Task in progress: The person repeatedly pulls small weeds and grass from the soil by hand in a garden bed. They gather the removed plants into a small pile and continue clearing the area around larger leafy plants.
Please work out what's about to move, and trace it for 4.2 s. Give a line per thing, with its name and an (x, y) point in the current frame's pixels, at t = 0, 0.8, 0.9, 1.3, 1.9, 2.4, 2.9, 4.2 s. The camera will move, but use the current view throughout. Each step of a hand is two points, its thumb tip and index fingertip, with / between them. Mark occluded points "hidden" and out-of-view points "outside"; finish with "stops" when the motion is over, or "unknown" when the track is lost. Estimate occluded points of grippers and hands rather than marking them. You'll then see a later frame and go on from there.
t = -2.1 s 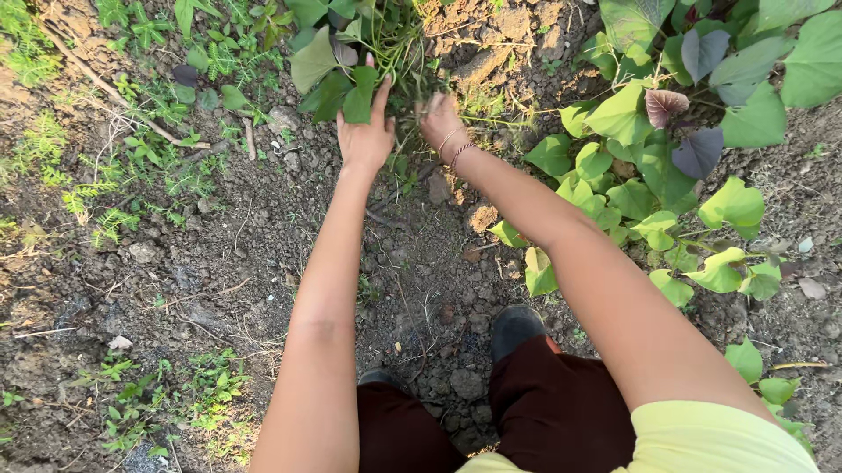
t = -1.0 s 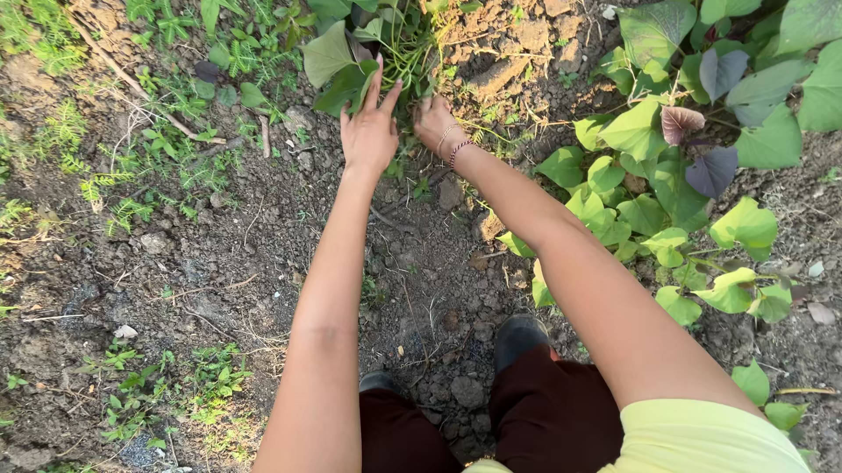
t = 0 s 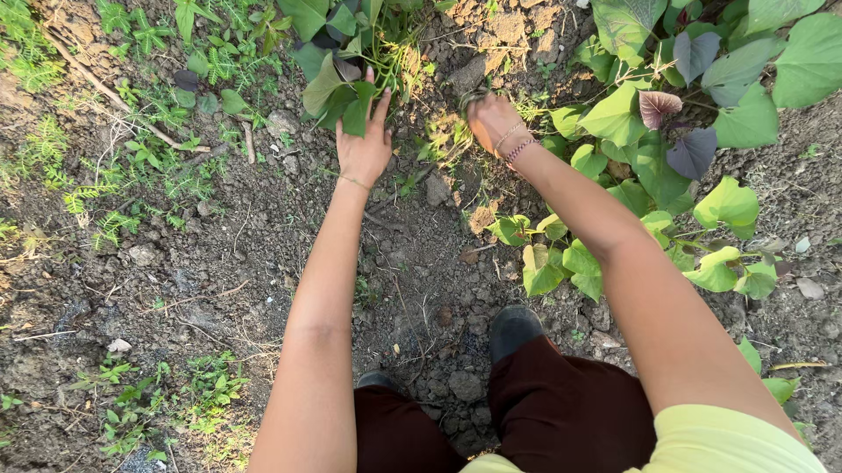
leafy sweet potato plant: (339, 68) (344, 82) (342, 82) (342, 88) (336, 82) (385, 136) stops
bunch of leafy weeds and grass: (454, 131) (414, 178) (415, 179) (430, 190) (390, 197) (411, 196) (368, 295) (299, 345)
left hand: (382, 132)/(384, 88) (384, 136)/(388, 93) (384, 137)/(388, 95) (382, 144)/(386, 102) (373, 152)/(382, 118) (369, 223)/(357, 195) (392, 330)/(346, 307) (294, 427)/(270, 416)
right hand: (481, 118)/(479, 106) (447, 167)/(438, 152) (447, 166)/(439, 150) (471, 191)/(456, 174) (407, 181)/(406, 173) (451, 187)/(435, 165) (390, 299)/(365, 260) (325, 351)/(314, 334)

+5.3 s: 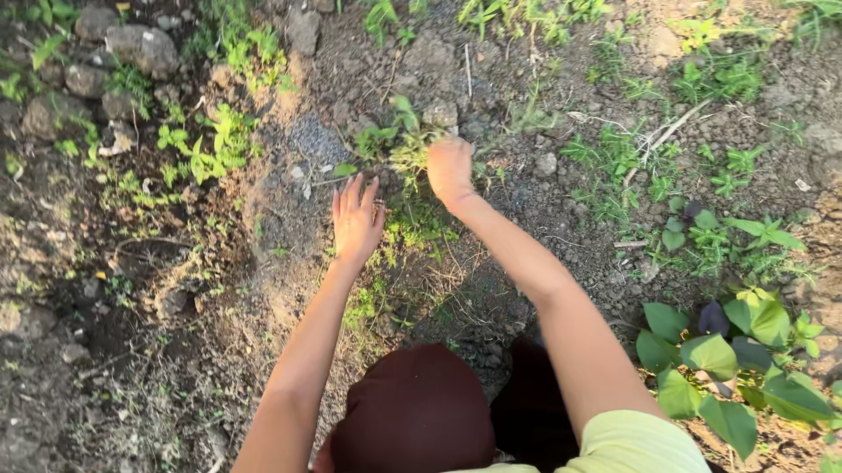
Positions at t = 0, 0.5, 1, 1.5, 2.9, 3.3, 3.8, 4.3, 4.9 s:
bunch of leafy weeds and grass: (414, 142) (374, 150) (389, 129) (405, 125) (393, 199) (397, 196) (436, 172) (417, 195) (415, 202)
left hand: (382, 209)/(373, 179) (382, 226)/(367, 194) (370, 226)/(359, 196) (372, 227)/(363, 198) (368, 237)/(369, 210) (370, 227)/(364, 201) (376, 237)/(372, 212) (398, 267)/(366, 218) (375, 207)/(343, 197)
right hand: (440, 159)/(444, 155) (382, 178)/(370, 158) (409, 148)/(411, 125) (427, 154)/(426, 139) (411, 229)/(411, 219) (410, 239)/(416, 216) (448, 201)/(452, 191) (413, 235)/(431, 213) (415, 242)/(429, 228)

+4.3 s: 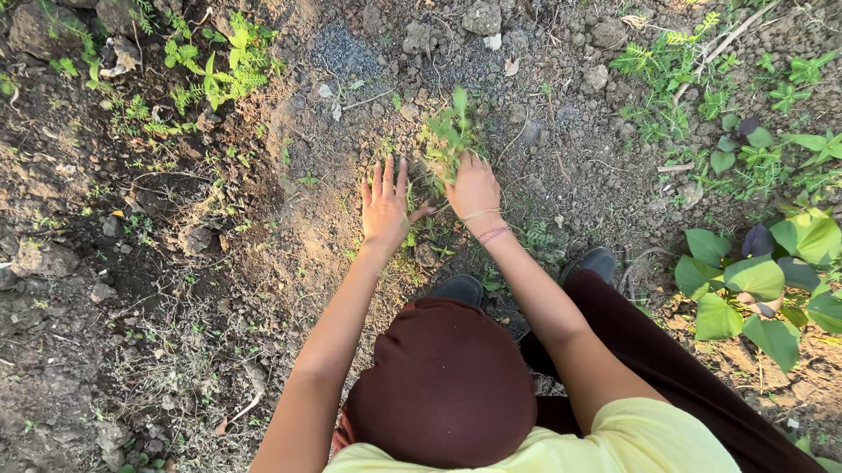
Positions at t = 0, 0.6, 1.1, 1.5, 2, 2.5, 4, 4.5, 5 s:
bunch of leafy weeds and grass: (454, 134) (455, 141) (423, 176) (388, 204) (361, 166) (267, 50) (353, 96) stops
small tuft of grass: hidden hidden hidden hidden hidden hidden (435, 147) (427, 130) (440, 118)
left hand: (432, 212)/(399, 160) (407, 149)/(374, 138) (400, 162)/(394, 166) (361, 207)/(357, 212) (333, 179)/(353, 179) (261, 99)/(265, 83) (384, 172)/(392, 150) (391, 171)/(398, 154) (383, 169)/(389, 153)
right hand: (447, 178)/(467, 154) (450, 186)/(465, 171) (411, 220)/(439, 216) (414, 241)/(418, 237) (384, 198)/(395, 195) (275, 74)/(293, 71) (412, 160)/(433, 162) (430, 142)/(432, 145) (450, 125)/(448, 125)

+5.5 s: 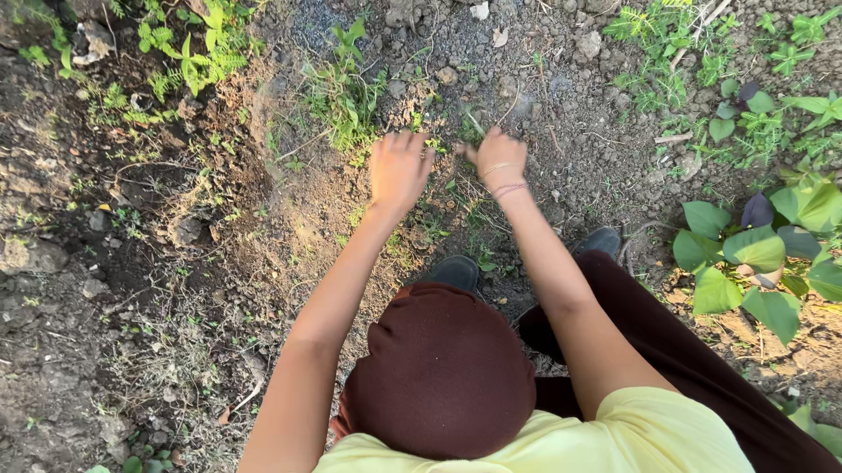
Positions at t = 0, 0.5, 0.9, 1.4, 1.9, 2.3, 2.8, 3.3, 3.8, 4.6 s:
small tuft of grass: (474, 127) (509, 110) (471, 126) (401, 103) hidden hidden hidden hidden hidden hidden
left hand: (432, 151)/(423, 139) (435, 146)/(432, 140) (398, 138)/(396, 145) (342, 128)/(306, 114) (400, 223)/(347, 197) (375, 216)/(372, 218) (391, 228)/(354, 228) (390, 243)/(393, 241) (390, 108)/(390, 140) (366, 121)/(345, 117)
right hand: (471, 139)/(492, 147) (507, 125)/(500, 128) (473, 138)/(482, 140) (400, 131)/(396, 119) (392, 85)/(410, 72) (424, 174)/(427, 168) (402, 142)/(412, 147) (475, 157)/(511, 153) (463, 129)/(468, 148) (445, 211)/(478, 188)

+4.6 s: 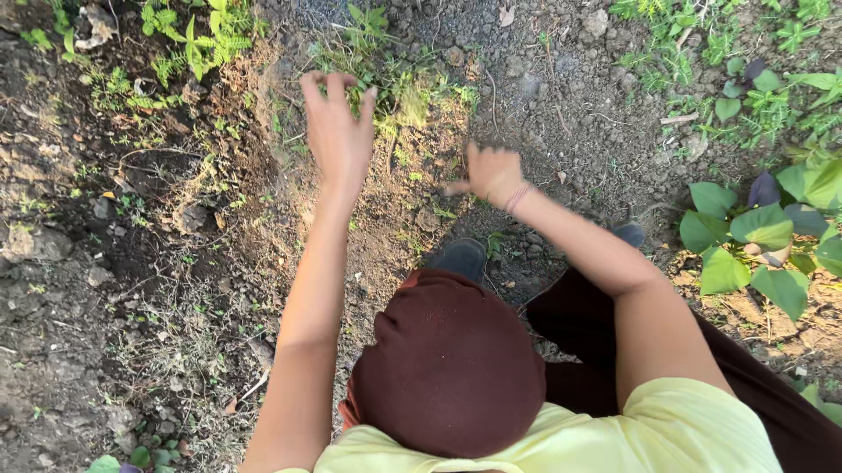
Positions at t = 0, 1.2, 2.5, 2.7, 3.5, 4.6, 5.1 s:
left hand: (372, 92)/(350, 90) (471, 194)/(462, 181) (533, 194)/(542, 154) (536, 174)/(542, 153) (304, 150)/(239, 117) (440, 234)/(458, 211) (407, 177)/(408, 177)
right hand: (453, 187)/(485, 162) (541, 206)/(551, 165) (540, 175)/(542, 179) (539, 152)/(536, 156) (420, 124)/(433, 65) (497, 244)/(496, 232) (398, 147)/(381, 124)

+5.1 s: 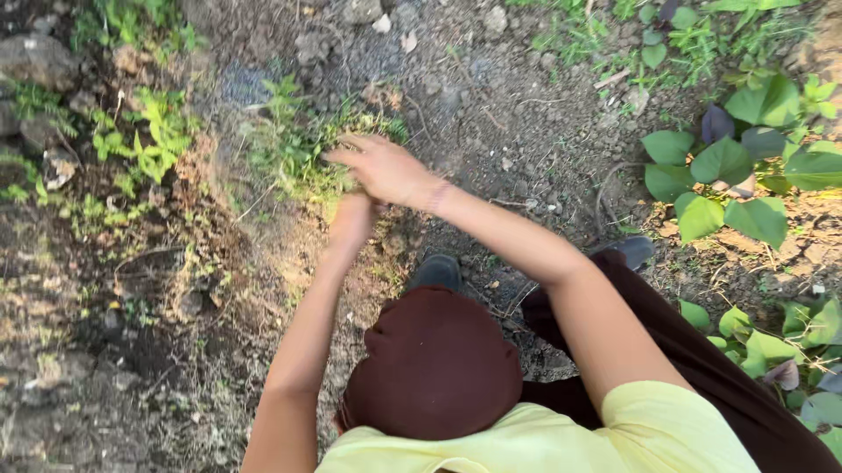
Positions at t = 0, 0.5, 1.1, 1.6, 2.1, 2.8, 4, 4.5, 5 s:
left hand: (370, 206)/(372, 206) (334, 131)/(319, 118) (480, 13)/outside outside outside outside outside outside outside
right hand: (353, 176)/(333, 157) (468, 103)/(463, 87) outside outside outside outside outside outside outside

